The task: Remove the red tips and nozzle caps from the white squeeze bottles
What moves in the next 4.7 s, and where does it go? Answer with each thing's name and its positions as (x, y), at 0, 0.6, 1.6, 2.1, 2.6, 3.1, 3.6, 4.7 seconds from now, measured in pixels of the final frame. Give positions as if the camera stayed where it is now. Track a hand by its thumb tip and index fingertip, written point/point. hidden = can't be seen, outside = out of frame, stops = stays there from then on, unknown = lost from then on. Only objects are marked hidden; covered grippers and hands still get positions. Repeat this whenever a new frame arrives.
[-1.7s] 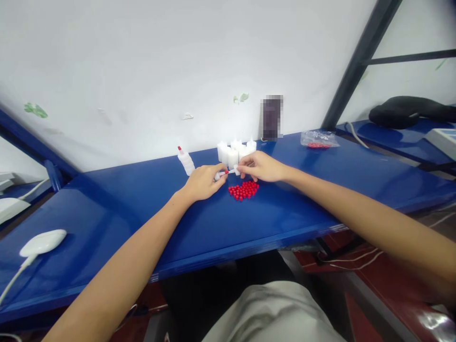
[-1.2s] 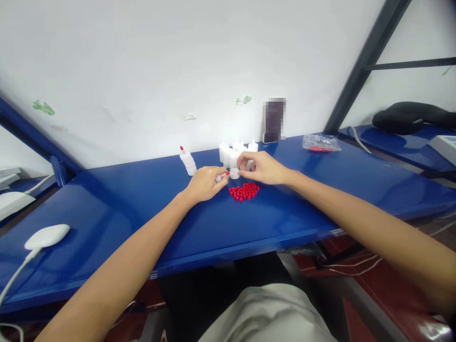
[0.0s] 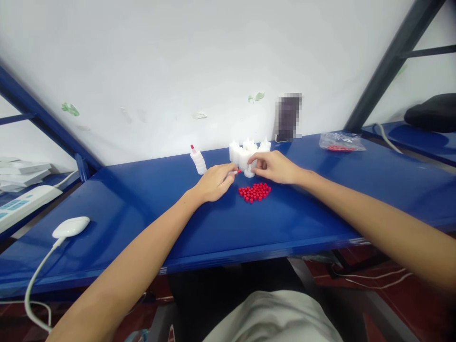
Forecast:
left hand: (235, 174)/(238, 177) (237, 173)/(236, 176) (233, 173)/(234, 173) (235, 176)/(236, 177) (235, 176)/(237, 174) (239, 179)/(241, 172) (238, 175)/(239, 163) (239, 178)/(239, 172)
right hand: (255, 171)/(248, 167) (253, 166)/(254, 167) (245, 171)/(253, 181) (266, 179)/(273, 178) (264, 175)/(271, 181) (251, 173)/(249, 174) (254, 158)/(252, 158) (242, 178)/(245, 174)

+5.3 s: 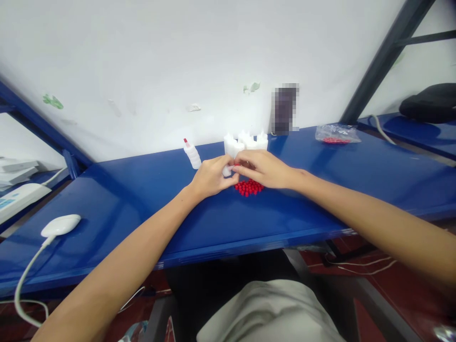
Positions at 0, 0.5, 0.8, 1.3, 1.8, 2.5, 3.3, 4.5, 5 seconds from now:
left hand: (234, 173)/(233, 171) (226, 167)/(231, 163) (228, 164)/(226, 167) (230, 170)/(225, 177) (232, 171)/(227, 178) (232, 171)/(227, 178) (233, 171)/(228, 178) (228, 161)/(230, 156) (237, 163)/(236, 160)
right hand: (234, 170)/(243, 172) (242, 160)/(255, 171) (245, 170)/(246, 171) (242, 168)/(248, 173) (246, 170)/(258, 175) (247, 173)/(254, 176) (250, 175)/(253, 178) (252, 146)/(256, 153) (251, 151)/(254, 156)

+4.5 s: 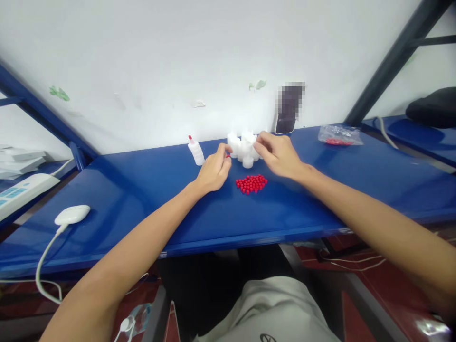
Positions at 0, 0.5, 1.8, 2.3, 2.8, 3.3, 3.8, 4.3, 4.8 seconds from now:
left hand: (231, 160)/(233, 155) (239, 163)/(239, 159) (248, 174)/(245, 164) (241, 167)/(246, 161) (241, 170)/(245, 165) (241, 168)/(242, 166) (239, 169)/(241, 167) stops
right hand: (255, 147)/(259, 153) (254, 151)/(256, 156) (241, 167)/(248, 169) (248, 154)/(260, 167) (253, 172)/(255, 174) (251, 173)/(251, 175) (248, 172)/(247, 173) stops

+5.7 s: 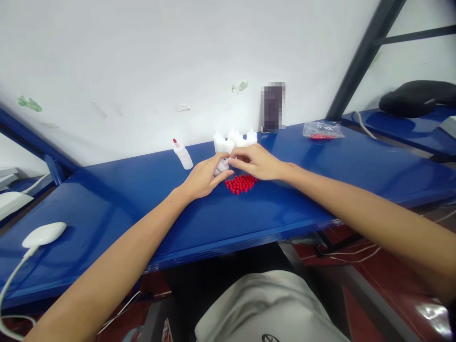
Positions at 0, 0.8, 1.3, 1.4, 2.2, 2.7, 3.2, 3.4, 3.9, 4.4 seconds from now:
white squeeze bottle: (222, 165) (217, 168) (222, 156) (225, 157) (228, 158) (227, 165) (234, 158) stops
small red tip: hidden (225, 162) (220, 151) (217, 153) hidden hidden hidden hidden hidden hidden
left hand: (232, 173)/(232, 159) (227, 166)/(228, 168) (224, 155)/(226, 151) (225, 155)/(225, 154) (222, 167)/(224, 168) (225, 166)/(222, 170) (215, 164)/(218, 170) (220, 168)/(226, 172) (226, 175)/(228, 176) (229, 175)/(231, 175)
right hand: (230, 163)/(236, 168) (239, 143)/(246, 152) (230, 164)/(222, 150) (225, 167)/(221, 153) (226, 165)/(223, 159) (219, 181)/(225, 168) (233, 144)/(231, 149) (239, 140)/(230, 137) (236, 150)/(230, 135) (240, 146)/(240, 145)

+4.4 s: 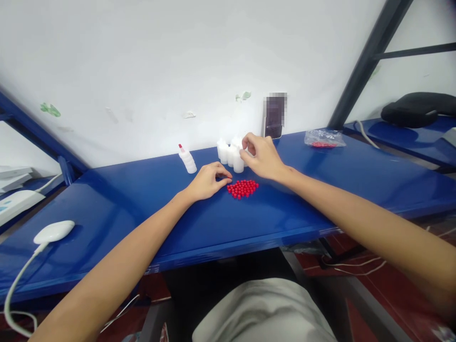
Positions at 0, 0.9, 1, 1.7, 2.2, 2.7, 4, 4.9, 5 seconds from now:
white squeeze bottle: (188, 161) (188, 161) (188, 161) (188, 161) (188, 161) (188, 161) (211, 172) (218, 175) (218, 175)
small red tip: (180, 145) (180, 145) (180, 145) (180, 145) (180, 145) (180, 145) (221, 165) hidden hidden
left hand: (232, 180)/(233, 180) (234, 182)/(236, 177) (233, 183)/(236, 179) (220, 165)/(221, 160) (163, 135)/(160, 147) (169, 148)/(172, 153) (221, 175)/(220, 170) (226, 178)/(231, 169) (227, 178)/(229, 169)
right hand: (243, 152)/(243, 151) (239, 172)/(240, 179) (239, 175)/(241, 181) (241, 176)/(232, 184) (242, 176)/(235, 185) (242, 173)/(240, 182) (239, 166)/(233, 165) (237, 169)/(245, 176) (239, 173)/(244, 177)

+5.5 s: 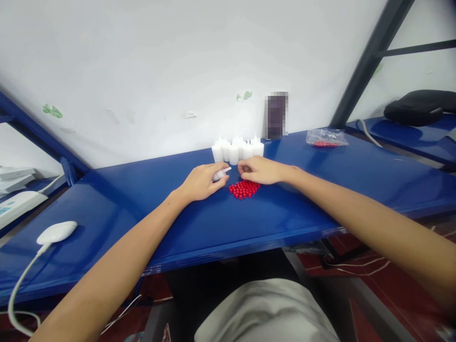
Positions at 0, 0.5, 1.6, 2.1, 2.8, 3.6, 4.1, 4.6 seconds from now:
white squeeze bottle: (219, 175) (219, 173) (211, 167) (212, 169) (221, 174) (216, 174) stops
small red tip: hidden hidden (218, 162) (220, 163) (229, 169) (238, 169) (242, 177) hidden
left hand: (228, 178)/(230, 171) (228, 177)/(228, 168) (217, 168)/(218, 163) (224, 170)/(223, 166) (230, 175)/(233, 171) (226, 175)/(228, 169) stops
right hand: (244, 177)/(245, 178) (243, 176)/(245, 179) (245, 162)/(239, 162) (237, 164)/(234, 163) (231, 170)/(235, 173) (241, 172)/(238, 171) (247, 175)/(240, 178) (243, 177)/(238, 180)

